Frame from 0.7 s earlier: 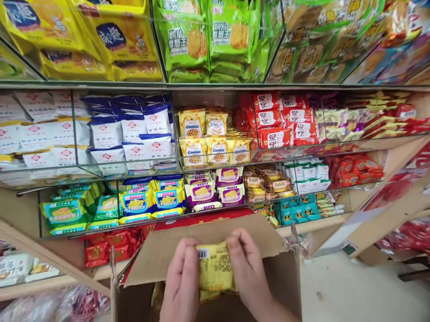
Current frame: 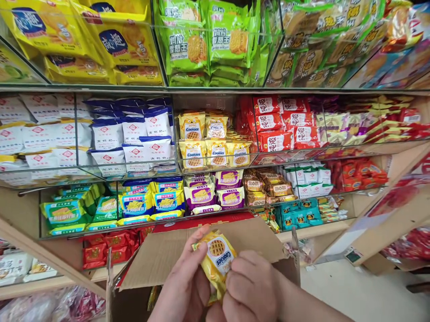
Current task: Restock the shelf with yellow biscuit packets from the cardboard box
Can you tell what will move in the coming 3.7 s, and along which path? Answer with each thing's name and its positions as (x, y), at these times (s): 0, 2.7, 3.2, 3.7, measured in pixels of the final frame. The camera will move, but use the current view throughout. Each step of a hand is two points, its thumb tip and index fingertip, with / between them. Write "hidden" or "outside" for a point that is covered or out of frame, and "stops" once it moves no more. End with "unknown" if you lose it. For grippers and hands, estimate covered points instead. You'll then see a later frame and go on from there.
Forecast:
left hand: (203, 240)/(206, 225) (214, 138)/(201, 126) (217, 141)/(208, 122) (218, 145)/(209, 129)

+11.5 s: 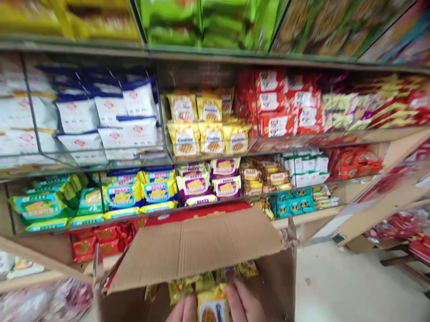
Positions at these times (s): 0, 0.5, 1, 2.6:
yellow cookie packet: (213, 306) (265, 107) hidden hidden
right hand: (229, 281)/(222, 295) (264, 120)/(267, 105) (222, 88)/(219, 91) unknown

